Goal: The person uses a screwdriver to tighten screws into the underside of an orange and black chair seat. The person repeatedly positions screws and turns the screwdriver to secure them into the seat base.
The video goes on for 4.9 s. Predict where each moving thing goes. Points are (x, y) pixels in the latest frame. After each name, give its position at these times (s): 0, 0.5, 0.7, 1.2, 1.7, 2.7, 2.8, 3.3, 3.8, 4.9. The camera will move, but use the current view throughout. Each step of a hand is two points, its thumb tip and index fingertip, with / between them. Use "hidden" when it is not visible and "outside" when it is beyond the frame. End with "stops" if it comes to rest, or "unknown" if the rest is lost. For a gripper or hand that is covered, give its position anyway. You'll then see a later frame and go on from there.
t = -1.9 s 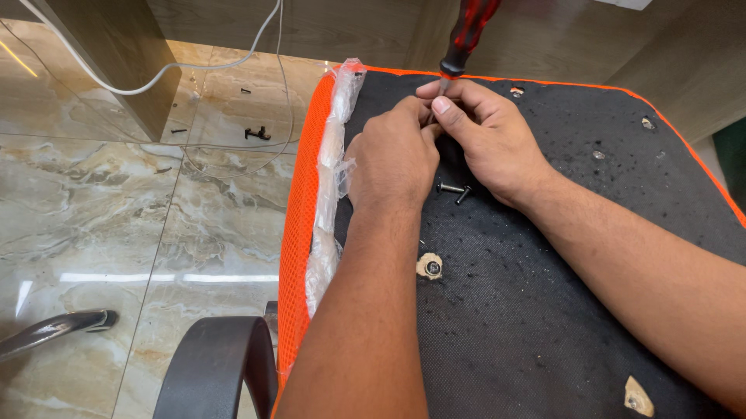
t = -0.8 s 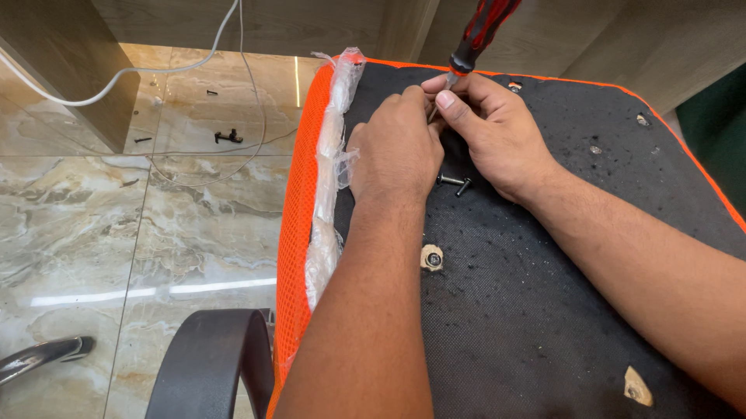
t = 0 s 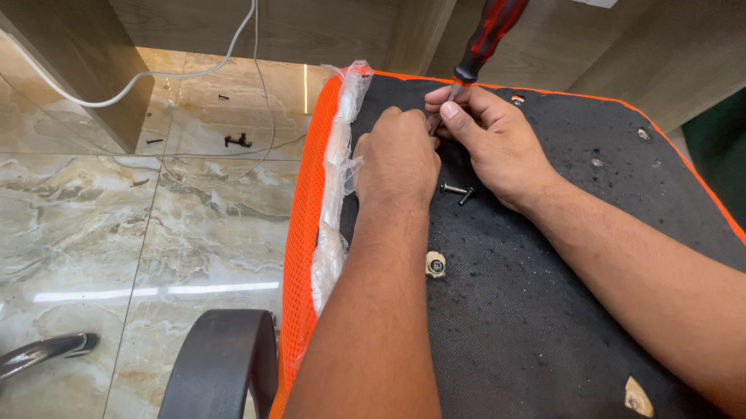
red and black screwdriver: (467, 69) (466, 70) (466, 73) (466, 73) (468, 78) (474, 76) (475, 78) (476, 79) (486, 78) (517, 73)
left hand: (432, 141)/(418, 132) (442, 132)/(424, 127) (435, 140)/(419, 128) (429, 148)/(419, 130) (425, 148)/(415, 138) (428, 151)/(419, 141) (431, 151)/(415, 141) (431, 147)/(416, 136) (427, 152)/(418, 139) (416, 158)/(408, 149)
right hand: (448, 106)/(430, 104) (444, 109)/(424, 103) (444, 108)/(422, 105) (444, 112)/(424, 106) (446, 113)/(425, 106) (448, 113)/(427, 109) (449, 113)/(427, 109) (447, 112)/(426, 111) (451, 111)/(433, 110) (477, 102)/(457, 108)

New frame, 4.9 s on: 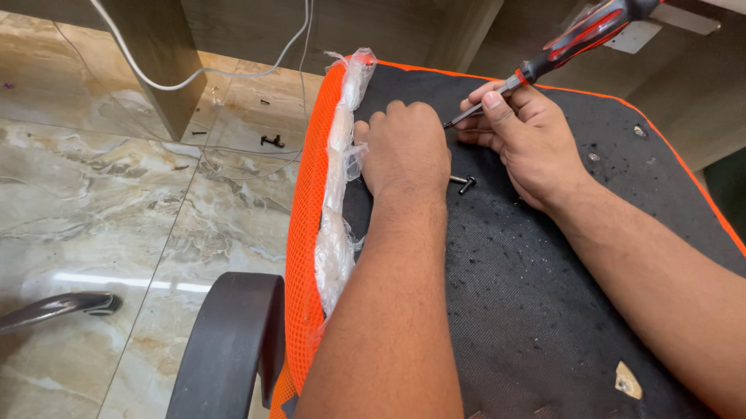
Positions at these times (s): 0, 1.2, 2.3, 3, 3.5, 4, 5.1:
red and black screwdriver: (533, 70) (522, 72) (472, 40) (469, 55) (469, 47) (469, 56) (472, 60)
left hand: (429, 149)/(423, 139) (434, 153)/(423, 148) (431, 136)/(425, 129) (442, 121)/(434, 120) (444, 110)/(422, 66) (448, 109)/(438, 106) (455, 107)/(447, 100)
right hand: (492, 95)/(473, 102) (487, 107)/(473, 110) (444, 85)/(442, 78) (450, 95)/(446, 91) (455, 94)/(444, 72) (452, 95)/(448, 84) (456, 94)/(435, 83)

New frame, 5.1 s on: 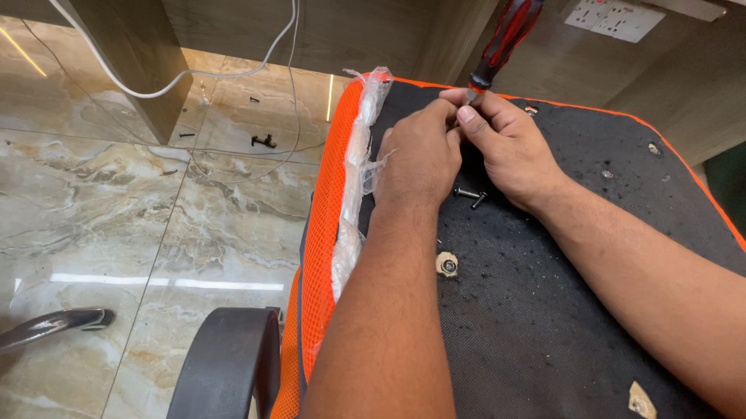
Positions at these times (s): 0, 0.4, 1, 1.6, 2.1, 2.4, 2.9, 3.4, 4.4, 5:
red and black screwdriver: (481, 77) (481, 77) (482, 79) (491, 79) (485, 78) (489, 77) (495, 82) (499, 87) (625, 63) (691, 95)
left hand: (464, 123)/(455, 115) (461, 131)/(444, 123) (459, 131)/(446, 125) (460, 134)/(455, 133) (457, 136)/(450, 137) (459, 135)/(448, 126) (460, 135)/(448, 135) (456, 132)/(443, 129) (475, 149)/(462, 139) (599, 164)/(594, 160)
right hand: (465, 111)/(443, 99) (466, 116)/(444, 105) (467, 115)/(451, 110) (470, 110)/(452, 98) (466, 111)/(447, 108) (464, 113)/(445, 107) (463, 116)/(444, 108) (460, 118)/(443, 114) (577, 108)/(573, 103) (639, 131)/(634, 125)

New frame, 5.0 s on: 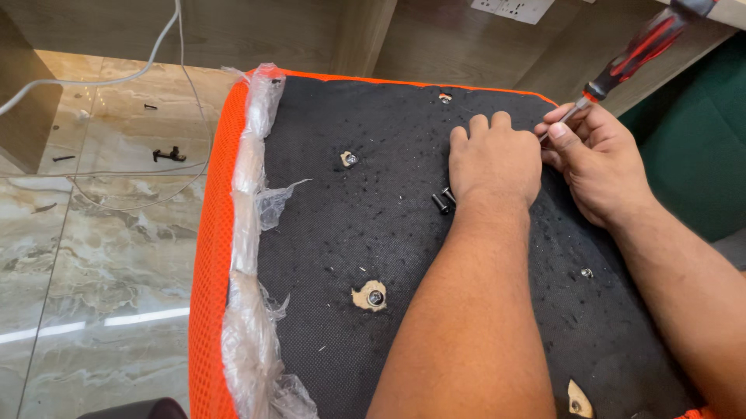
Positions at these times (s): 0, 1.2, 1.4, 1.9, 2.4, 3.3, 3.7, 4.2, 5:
red and black screwdriver: (599, 87) (593, 93) (587, 91) (586, 85) (574, 83) (556, 90) (574, 90) (573, 79) (565, 73)
left hand: (523, 163)/(518, 158) (527, 162)/(518, 152) (524, 160)/(516, 153) (513, 170)/(513, 156) (513, 169)/(513, 158) (517, 166)/(511, 154) (515, 169)/(512, 156) (505, 162)/(502, 149) (500, 151)/(491, 147)
right hand: (557, 126)/(551, 119) (552, 131)/(542, 119) (550, 133)/(537, 120) (550, 122)/(543, 121) (542, 128)/(556, 107) (535, 136)/(531, 128) (541, 130)/(528, 127) (533, 121)/(526, 113) (528, 109)/(521, 97)

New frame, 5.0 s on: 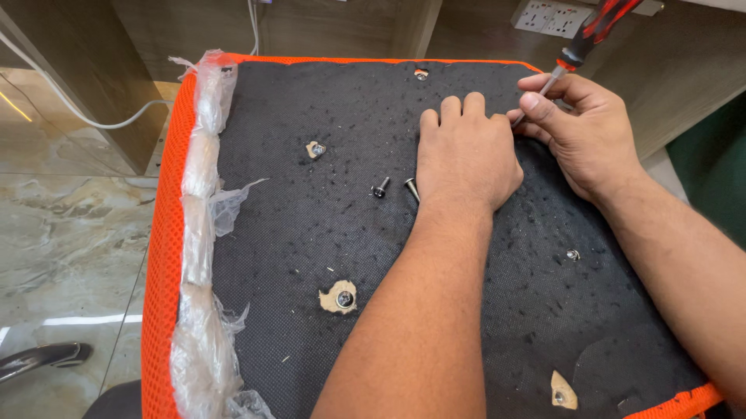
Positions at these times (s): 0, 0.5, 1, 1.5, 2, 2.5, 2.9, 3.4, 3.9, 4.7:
red and black screwdriver: (574, 55) (563, 47) (557, 54) (560, 67) (557, 62) (571, 54) (587, 47) (585, 48) (590, 50) (579, 56)
left hand: (500, 147)/(492, 143) (500, 138)/(491, 131) (497, 143)/(493, 135) (499, 149)/(495, 140) (500, 145)/(492, 139) (498, 135)/(495, 131) (514, 140)/(514, 135) (514, 138)/(511, 132) (459, 138)/(442, 144) (465, 183)/(454, 145)
right hand: (531, 99)/(525, 86) (526, 101)/(522, 89) (525, 105)/(518, 94) (525, 110)/(532, 97) (524, 110)/(522, 97) (537, 103)/(541, 88) (548, 95)/(553, 80) (547, 97)/(554, 84) (551, 96)/(556, 82) (546, 106)/(550, 91)

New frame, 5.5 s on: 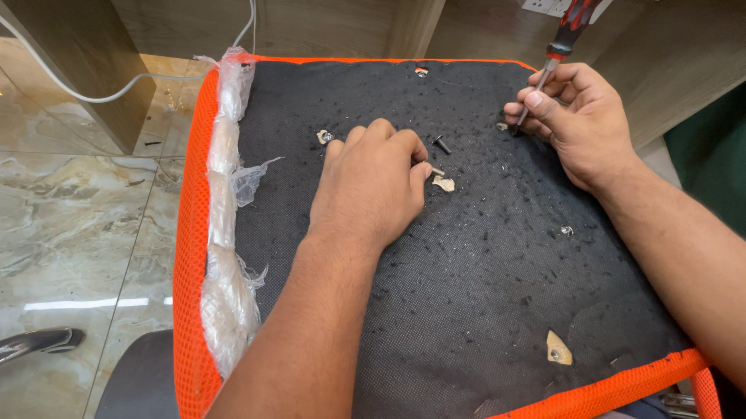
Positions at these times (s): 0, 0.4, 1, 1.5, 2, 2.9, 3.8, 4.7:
red and black screwdriver: (561, 45) (573, 46) (571, 43) (577, 41) (566, 44) (548, 48) (544, 48) (607, 48)
silver screw: (435, 170) hidden hidden hidden hidden hidden hidden (429, 149)
left hand: (424, 171)/(416, 164) (520, 101)/(511, 99) (514, 117)/(511, 105) (500, 125)/(503, 113) (503, 134)/(494, 123) (495, 135)/(490, 125) (496, 134)/(489, 117) (543, 124)/(513, 123)
right hand: (532, 95)/(536, 82) (541, 91)/(545, 76) (540, 85)/(546, 72) (542, 82)/(548, 69) (533, 86)/(539, 74) (514, 92)/(526, 82) (514, 94)/(521, 85) (547, 74)/(558, 65)

